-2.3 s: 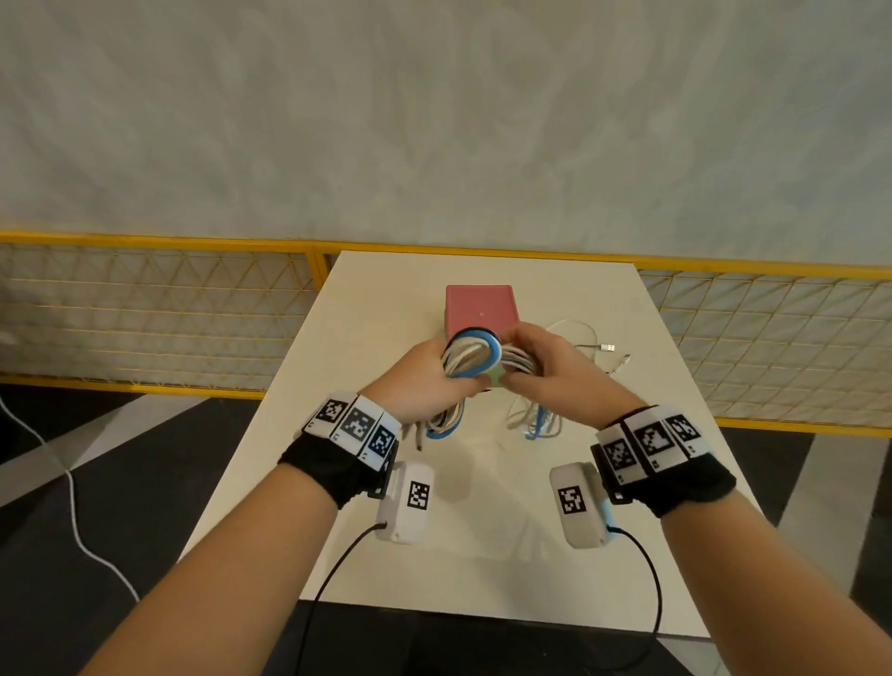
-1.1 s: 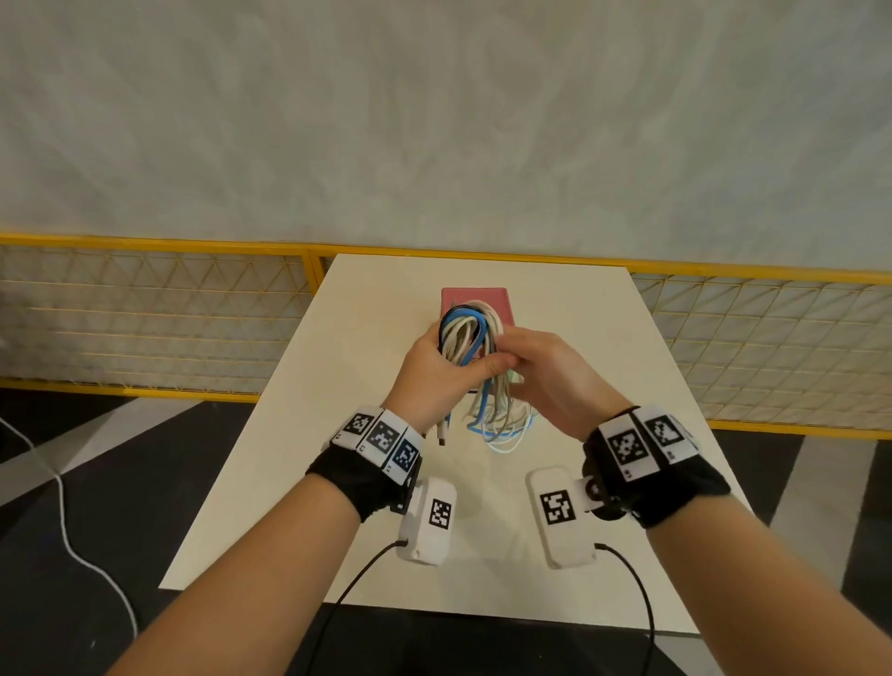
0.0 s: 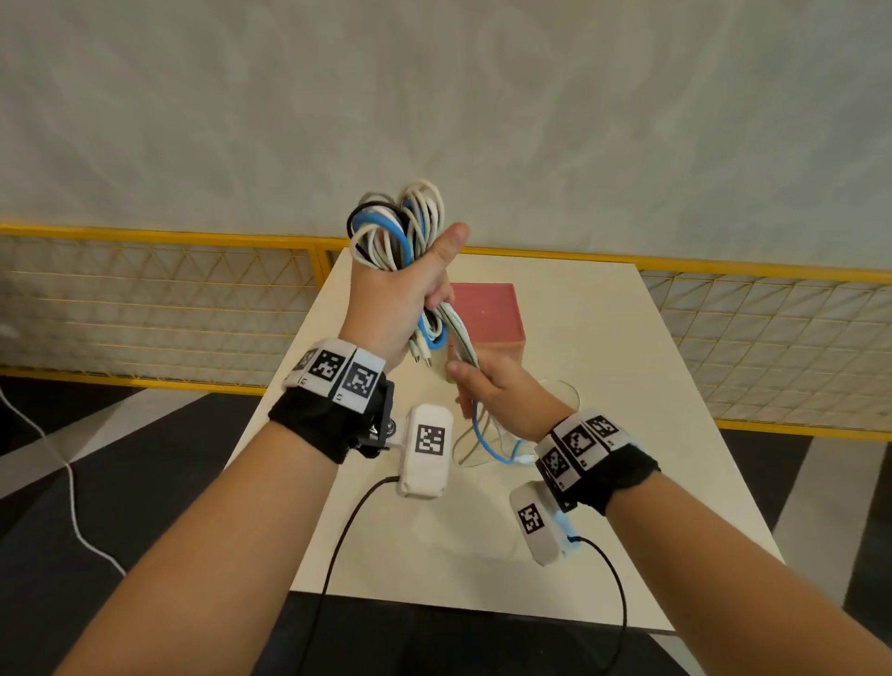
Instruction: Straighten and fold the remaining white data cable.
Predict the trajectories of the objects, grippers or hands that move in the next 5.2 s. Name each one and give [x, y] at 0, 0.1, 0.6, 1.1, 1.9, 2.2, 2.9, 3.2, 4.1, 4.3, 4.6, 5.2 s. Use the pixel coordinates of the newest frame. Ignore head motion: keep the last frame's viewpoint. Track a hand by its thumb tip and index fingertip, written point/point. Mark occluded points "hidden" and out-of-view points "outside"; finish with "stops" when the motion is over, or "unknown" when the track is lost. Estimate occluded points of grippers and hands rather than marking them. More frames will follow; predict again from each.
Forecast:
bundle of white, blue and black data cables: [401, 258] [380, 240] [440, 336] [460, 356] [444, 344] [431, 329] [438, 339] [429, 323] [416, 303] [417, 303] [404, 292] [409, 356]
left hand: [458, 231]/[423, 267] [444, 215]/[411, 250] [483, 325]/[453, 345] [498, 351]/[489, 349] [486, 332]/[481, 331] [474, 310]/[475, 331] [478, 305]/[454, 323] [472, 285]/[448, 305] [448, 289]/[443, 299] [464, 285]/[438, 282] [441, 278]/[435, 282] [446, 349]/[426, 363]
right hand: [445, 366]/[459, 390] [446, 381]/[470, 412] [492, 317]/[496, 296] [484, 354]/[468, 264] [506, 348]/[532, 265] [503, 348]/[504, 357] [489, 325]/[483, 375] [485, 348]/[478, 368] [473, 405]/[470, 395] [447, 426]/[454, 355] [437, 416]/[450, 418] [463, 357]/[467, 360]

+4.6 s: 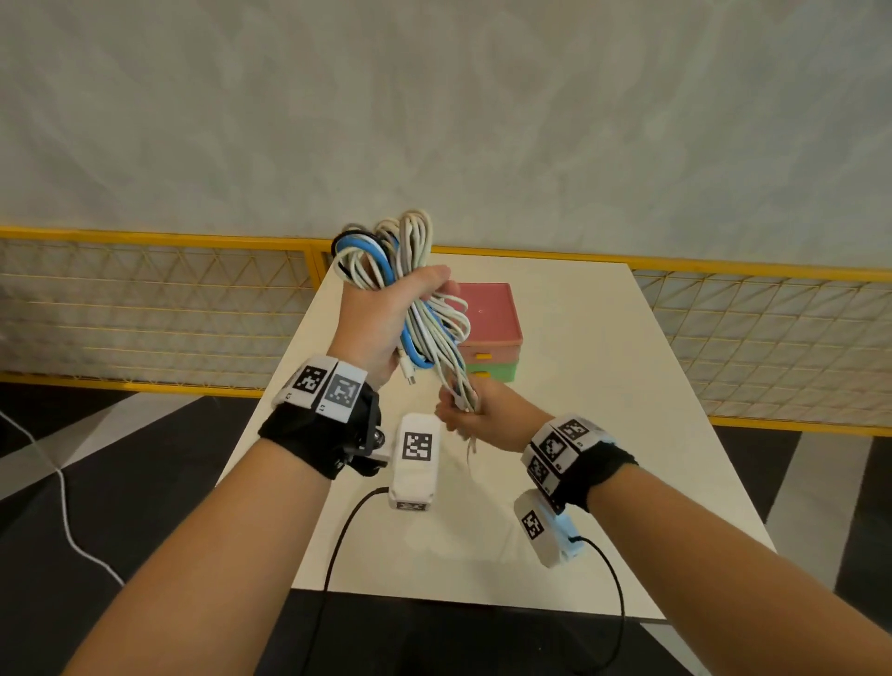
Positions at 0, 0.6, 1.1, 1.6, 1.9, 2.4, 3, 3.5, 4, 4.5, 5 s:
bundle of white, blue and black data cables: [407, 290] [411, 353] [437, 363] [398, 340] [417, 344] [440, 327] [421, 298] [434, 314] [480, 349] [505, 351] [488, 377]
left hand: [443, 276]/[438, 280] [449, 346]/[430, 360] [472, 367]/[464, 344] [435, 335]/[429, 323] [454, 335]/[446, 319] [466, 328]/[453, 295] [462, 290]/[445, 280] [463, 307]/[445, 287] [526, 339]/[499, 311] [540, 353]/[537, 323] [523, 380]/[507, 353]
right hand: [439, 412]/[452, 414] [464, 354]/[467, 356] [462, 347]/[462, 245] [488, 321]/[478, 349] [459, 304]/[431, 311] [458, 313]/[446, 327] [439, 363]/[442, 338] [476, 330]/[465, 306] [511, 303]/[493, 288] [539, 315]/[519, 306] [518, 349]/[502, 356]

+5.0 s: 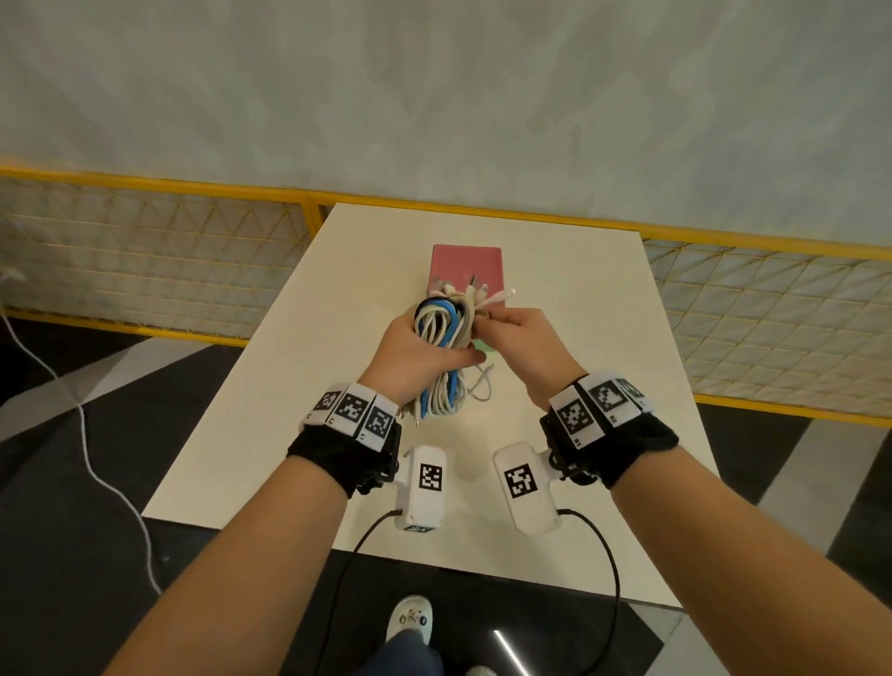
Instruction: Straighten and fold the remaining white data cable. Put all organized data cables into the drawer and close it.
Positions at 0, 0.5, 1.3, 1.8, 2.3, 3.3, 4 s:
bundle of white, blue and black data cables: [445, 348] [423, 290] [459, 299] [459, 301] [469, 355] [472, 339] [474, 340]
left hand: [480, 354]/[467, 324] [434, 307]/[426, 285] [450, 320]/[452, 297] [451, 321]/[452, 297] [452, 360]/[454, 349] [465, 350]/[453, 348] [461, 348]/[445, 337]
right hand: [478, 321]/[462, 327] [486, 327]/[498, 308] [461, 358]/[482, 356] [484, 357]/[513, 317] [487, 378]/[509, 334] [484, 378]/[480, 338] [487, 382]/[482, 336]

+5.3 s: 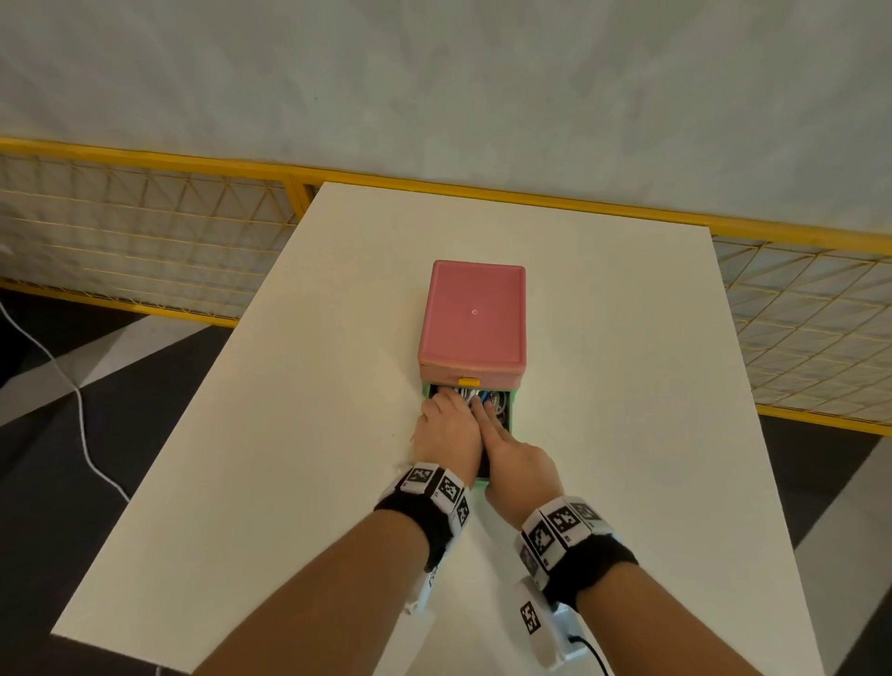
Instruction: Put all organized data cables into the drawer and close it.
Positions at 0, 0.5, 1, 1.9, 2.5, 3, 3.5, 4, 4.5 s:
bundle of white, blue and black data cables: [478, 403] [474, 401] [470, 426] [459, 425] [465, 425] [471, 426] [468, 416] [463, 423] [461, 412]
left hand: [469, 451]/[445, 444] [478, 456]/[467, 449] [460, 438]/[450, 423] [414, 452]/[402, 435] [453, 448]/[445, 423] [446, 441]/[444, 430] [444, 438]/[438, 432] [407, 369]/[450, 323] [447, 408]/[449, 336]
right hand: [498, 467]/[477, 399] [498, 470]/[476, 404] [509, 462]/[482, 414] [485, 458]/[468, 435] [471, 467]/[470, 465] [473, 468]/[478, 459] [464, 469]/[450, 419] [485, 471]/[450, 431] [481, 449]/[449, 407]

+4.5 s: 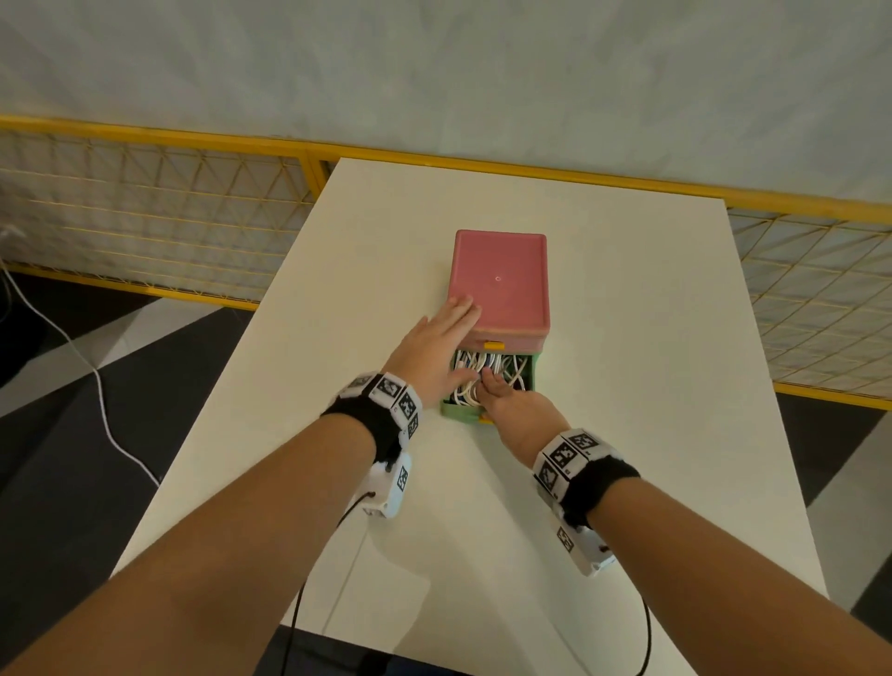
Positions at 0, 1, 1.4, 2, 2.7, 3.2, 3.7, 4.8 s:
bundle of white, blue and black data cables: [486, 375] [493, 367] [495, 362] [477, 366] [482, 361] [470, 357] [485, 357] hidden
green drawer with yellow handle: [489, 389] [491, 386] [493, 377] [496, 380] [493, 372] [492, 367] [491, 368] [491, 360]
left hand: [475, 370]/[475, 301] [481, 298]/[522, 289] [477, 302]/[522, 291] [473, 307]/[523, 288] [475, 310]/[522, 289] stops
right hand: [507, 409]/[474, 370] [504, 400]/[465, 363] [495, 390]/[450, 353] [492, 412]/[482, 388] [502, 377]/[480, 351] [488, 375]/[475, 342] [515, 393]/[491, 359] [483, 364]/[538, 340]

